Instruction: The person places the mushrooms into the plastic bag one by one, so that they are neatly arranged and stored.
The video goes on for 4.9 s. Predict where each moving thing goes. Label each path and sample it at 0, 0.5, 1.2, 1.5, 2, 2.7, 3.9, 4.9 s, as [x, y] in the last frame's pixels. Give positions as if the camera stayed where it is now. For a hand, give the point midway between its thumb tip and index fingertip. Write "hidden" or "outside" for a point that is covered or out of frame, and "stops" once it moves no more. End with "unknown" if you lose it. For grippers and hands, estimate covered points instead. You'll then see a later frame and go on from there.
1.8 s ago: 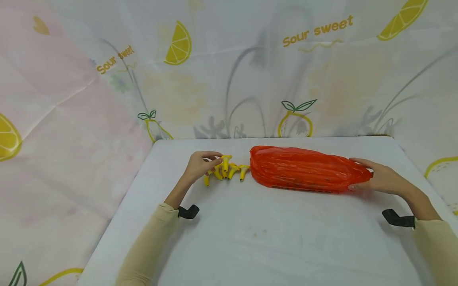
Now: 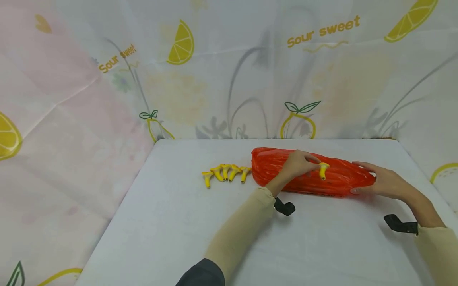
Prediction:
small yellow mushroom: [323, 169] [334, 171] [335, 176] stops
left hand: [318, 166] [328, 168] [329, 170] [317, 169] [285, 167] [242, 164] [207, 170] [201, 175]

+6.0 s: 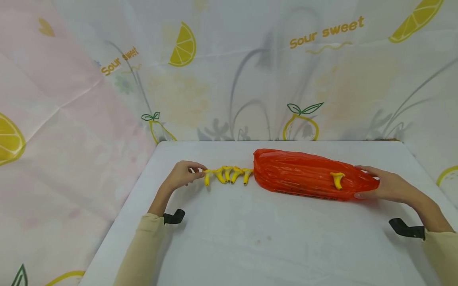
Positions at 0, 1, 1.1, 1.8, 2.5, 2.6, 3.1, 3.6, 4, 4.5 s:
small yellow mushroom: [208, 176] [237, 161] [241, 160] [266, 163] [294, 166] [297, 167] [310, 171] [318, 174] [322, 175] [324, 176]
left hand: [201, 173] [230, 158] [234, 158] [260, 159] [288, 162] [291, 164] [305, 167] [314, 170] [319, 170] [322, 172]

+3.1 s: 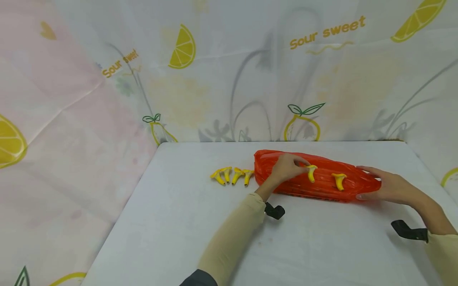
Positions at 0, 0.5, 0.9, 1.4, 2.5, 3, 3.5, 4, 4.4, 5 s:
small yellow mushroom: [311, 172] [320, 175] [324, 176] [326, 177] [321, 177] stops
left hand: [306, 169] [316, 171] [320, 171] [323, 173] [309, 169] [292, 168] [272, 167] [252, 163] [238, 166] [218, 169]

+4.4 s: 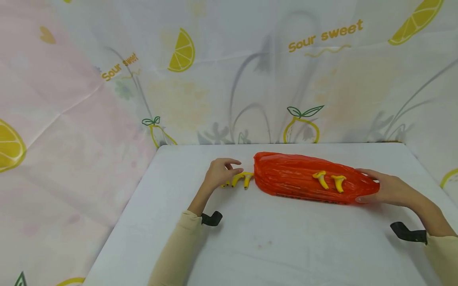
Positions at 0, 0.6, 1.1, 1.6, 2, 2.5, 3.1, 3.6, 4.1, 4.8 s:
small yellow mushroom: [217, 179] [217, 179] [219, 180] [215, 181] [215, 177] [234, 168] [263, 166] [284, 166] [302, 171] [310, 176]
left hand: [238, 168] [218, 172] [212, 177] [209, 178] [210, 174] [228, 166] [255, 163] [277, 164] [296, 167] [305, 173]

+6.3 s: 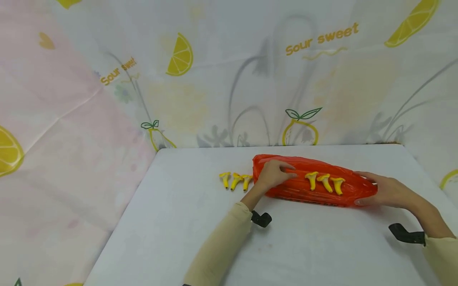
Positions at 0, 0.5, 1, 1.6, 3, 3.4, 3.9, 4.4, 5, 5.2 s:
small yellow mushroom: [225, 179] [225, 179] [225, 179] [225, 179] [234, 169] [252, 165] [273, 168] [285, 169] [296, 173] [298, 175]
left hand: [292, 173] [273, 173] [247, 172] [225, 175] [228, 167] [245, 163] [267, 165] [280, 167] [292, 169] [294, 171]

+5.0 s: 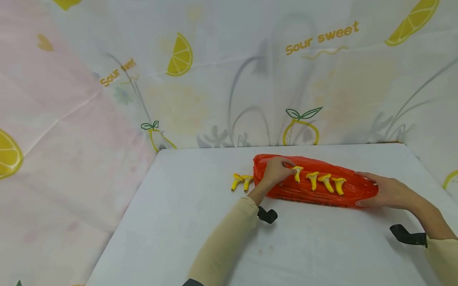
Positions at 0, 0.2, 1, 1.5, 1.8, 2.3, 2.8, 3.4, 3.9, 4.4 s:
left hand: [293, 169] [295, 171] [295, 173] [287, 171] [278, 173] [265, 175] [245, 175] [237, 178] [234, 179] [230, 179]

